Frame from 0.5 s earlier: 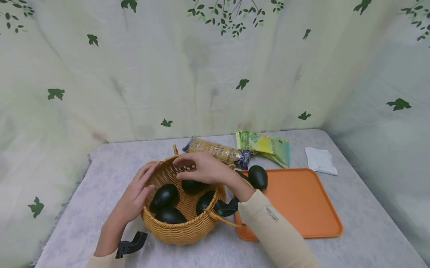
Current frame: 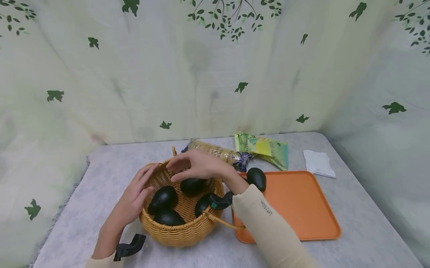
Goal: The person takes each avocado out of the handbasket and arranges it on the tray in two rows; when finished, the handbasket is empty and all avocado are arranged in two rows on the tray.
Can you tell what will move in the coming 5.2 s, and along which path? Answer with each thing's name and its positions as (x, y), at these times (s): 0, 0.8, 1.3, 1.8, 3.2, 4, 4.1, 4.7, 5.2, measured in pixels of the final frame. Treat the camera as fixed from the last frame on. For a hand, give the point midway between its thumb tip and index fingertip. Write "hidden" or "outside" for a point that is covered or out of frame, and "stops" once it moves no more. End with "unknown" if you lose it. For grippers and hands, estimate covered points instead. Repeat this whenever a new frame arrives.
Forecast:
dark green avocado: (193, 187) (193, 187) (193, 187) (193, 187) (190, 191) (187, 191) (186, 190) (181, 185) (182, 185)
right hand: (164, 173) (164, 180) (163, 180) (164, 182) (172, 187) (173, 192) (173, 191) (168, 183) (170, 182)

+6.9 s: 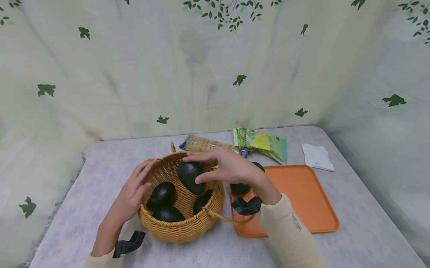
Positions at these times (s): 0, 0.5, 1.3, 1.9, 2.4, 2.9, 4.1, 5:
dark green avocado: (191, 176) (208, 172) (234, 172) (249, 171) (258, 169) (261, 170) (273, 173) (273, 180)
right hand: (183, 170) (202, 166) (229, 163) (246, 163) (256, 161) (257, 164) (266, 167) (262, 155)

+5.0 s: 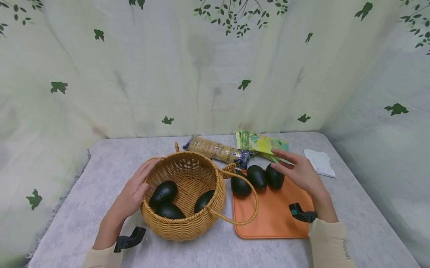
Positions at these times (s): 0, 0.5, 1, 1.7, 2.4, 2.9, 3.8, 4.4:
right hand: (265, 158) (251, 154) (240, 153) (219, 153) (193, 156) (176, 161) (161, 171) (157, 175)

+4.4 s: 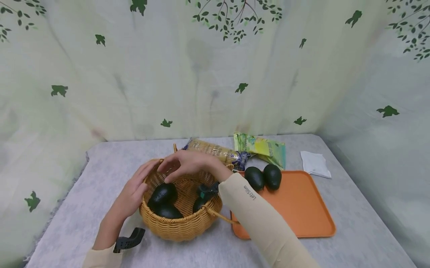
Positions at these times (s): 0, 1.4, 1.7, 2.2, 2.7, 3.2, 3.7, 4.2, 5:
dark green avocado: (163, 195) (161, 194) (162, 195) (163, 200) (164, 202) (166, 205) (165, 205) (166, 204) (166, 197)
right hand: (156, 176) (158, 185) (160, 185) (160, 188) (162, 192) (161, 195) (159, 198) (160, 195) (161, 187)

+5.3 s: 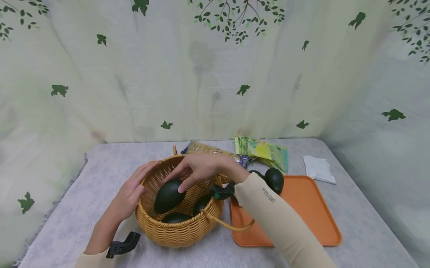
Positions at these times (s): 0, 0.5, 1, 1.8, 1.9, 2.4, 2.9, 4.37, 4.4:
dark green avocado: (169, 196) (181, 194) (189, 191) (217, 189) (220, 189) (231, 189) (246, 192) (269, 204) (268, 204)
right hand: (165, 186) (179, 184) (190, 181) (221, 179) (224, 179) (236, 180) (250, 185) (269, 195) (268, 195)

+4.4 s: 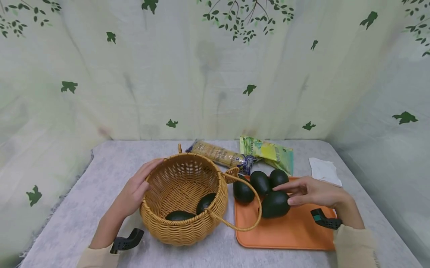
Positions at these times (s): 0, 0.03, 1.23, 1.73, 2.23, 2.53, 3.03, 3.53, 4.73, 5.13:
dark green avocado: (274, 205) (273, 205) (248, 222) stops
right hand: (275, 196) (274, 196) (248, 209) (247, 209) (247, 209) (248, 209) (258, 199) (250, 181) (185, 176) (171, 186)

